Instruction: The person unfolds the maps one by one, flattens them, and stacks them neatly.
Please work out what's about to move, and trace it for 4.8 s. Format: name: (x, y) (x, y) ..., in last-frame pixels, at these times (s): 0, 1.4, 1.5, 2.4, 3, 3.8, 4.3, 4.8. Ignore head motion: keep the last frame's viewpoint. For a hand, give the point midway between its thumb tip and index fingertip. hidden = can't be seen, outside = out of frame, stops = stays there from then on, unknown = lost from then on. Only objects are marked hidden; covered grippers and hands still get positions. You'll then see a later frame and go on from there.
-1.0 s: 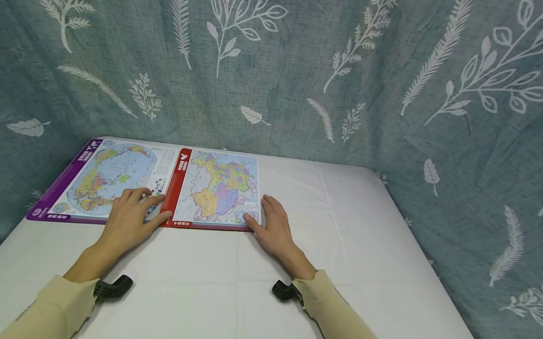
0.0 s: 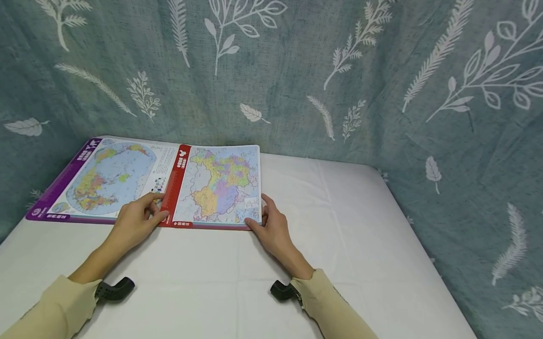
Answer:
red-edged folding China map: (215, 185) (242, 182) (247, 180) (276, 182) (286, 184) (288, 189) stops
right hand: (262, 205) (306, 204) (310, 205) (343, 206) (369, 207) (404, 214) (410, 220) (365, 203)

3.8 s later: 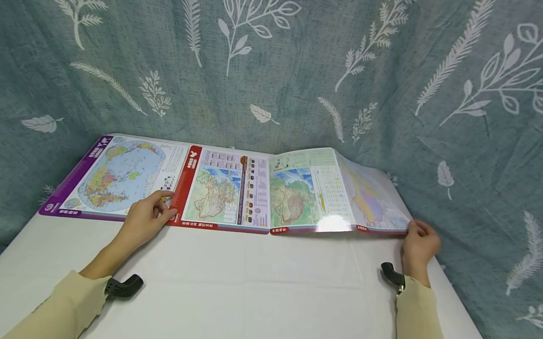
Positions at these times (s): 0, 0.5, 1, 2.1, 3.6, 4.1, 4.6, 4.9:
left hand: (185, 202) (185, 203) (186, 204) (169, 193) (69, 188) stops
right hand: (415, 220) (421, 226) (375, 207) (280, 197) (196, 205) (171, 209) stops

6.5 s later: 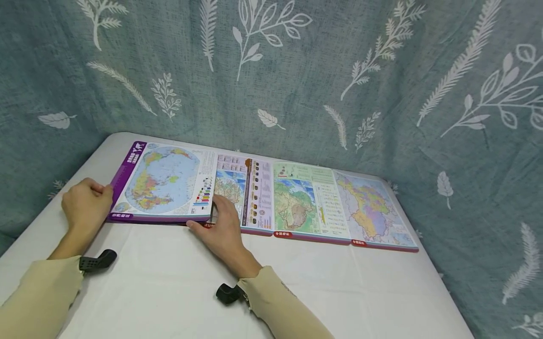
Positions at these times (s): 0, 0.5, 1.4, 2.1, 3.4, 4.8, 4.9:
purple-edged folding world map: (160, 179) (182, 182) (211, 186) (221, 189) (227, 191) (228, 189) (229, 187)
left hand: (119, 188) (140, 193) (172, 202) (182, 205) (190, 209) (193, 203) (194, 203)
right hand: (208, 208) (229, 210) (256, 213) (265, 218) (272, 224) (273, 221) (273, 219)

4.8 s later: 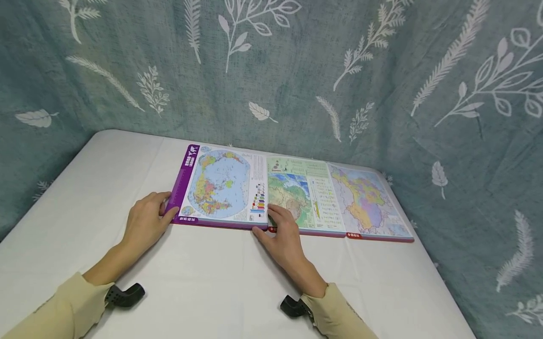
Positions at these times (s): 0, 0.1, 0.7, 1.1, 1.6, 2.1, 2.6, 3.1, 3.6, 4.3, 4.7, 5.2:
purple-edged folding world map: (221, 186) (222, 184) (222, 183) (224, 181) (241, 178) (258, 179) (275, 177) (284, 179) (289, 181) (293, 183) (295, 186) (294, 191)
right hand: (267, 217) (267, 215) (270, 208) (276, 207) (295, 207) (318, 209) (338, 212) (358, 215) (374, 218) (392, 221) (402, 223) (410, 230)

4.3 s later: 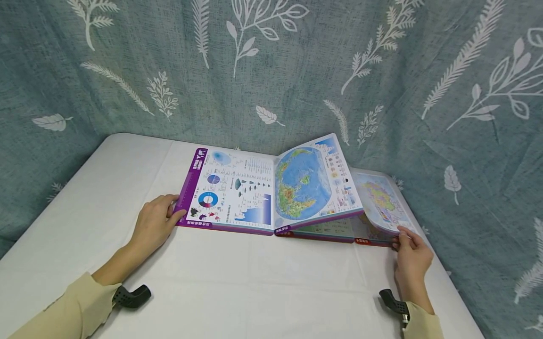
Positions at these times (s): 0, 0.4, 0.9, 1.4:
right hand: (402, 227) (412, 229) (421, 235) (425, 238)

